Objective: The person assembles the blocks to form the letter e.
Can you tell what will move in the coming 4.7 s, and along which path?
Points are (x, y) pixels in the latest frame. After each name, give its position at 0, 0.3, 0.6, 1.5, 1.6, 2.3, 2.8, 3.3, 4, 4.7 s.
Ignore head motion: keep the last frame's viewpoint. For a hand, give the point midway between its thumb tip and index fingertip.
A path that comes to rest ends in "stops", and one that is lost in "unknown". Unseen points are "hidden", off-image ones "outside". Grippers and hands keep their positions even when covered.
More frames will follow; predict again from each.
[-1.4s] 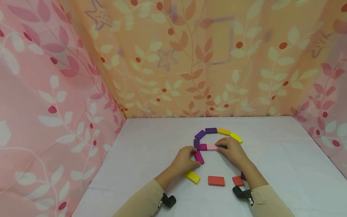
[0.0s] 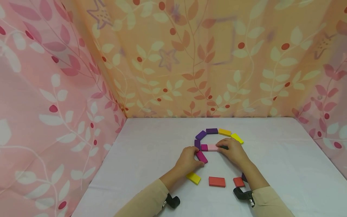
left hand: (202, 158) (201, 158) (201, 158) (200, 149) (200, 150) stops
right hand: (217, 148) (217, 148) (217, 148) (217, 148) (217, 148) (217, 148) (215, 146) (202, 160) (192, 176) (191, 179)

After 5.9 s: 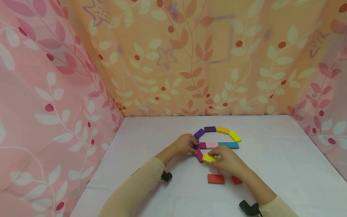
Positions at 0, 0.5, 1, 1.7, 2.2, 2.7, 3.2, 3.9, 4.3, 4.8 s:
yellow rectangular block: (209, 159) (212, 161) (211, 163) (210, 164) stops
right hand: (209, 161) (211, 163) (211, 166) (210, 167) (209, 168) (208, 169) (207, 169) (207, 169) (208, 167) (216, 172)

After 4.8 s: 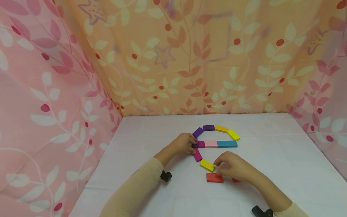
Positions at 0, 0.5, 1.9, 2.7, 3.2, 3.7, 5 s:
red rectangular block: (214, 177) (215, 177) (221, 175) (225, 171) stops
left hand: (196, 149) (197, 149) (197, 149) (197, 148) (197, 148) (197, 149) (219, 171)
right hand: (215, 170) (217, 178) (222, 178) (226, 174) stops

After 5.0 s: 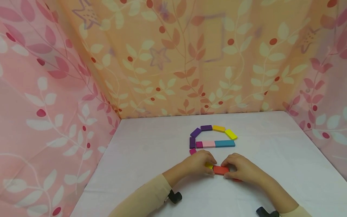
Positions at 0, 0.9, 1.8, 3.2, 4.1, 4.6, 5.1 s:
small red square block: (236, 180) (236, 180) (237, 176) (233, 171) stops
right hand: (222, 173) (237, 171) (236, 178) (232, 174) (244, 174) (244, 174) (241, 172)

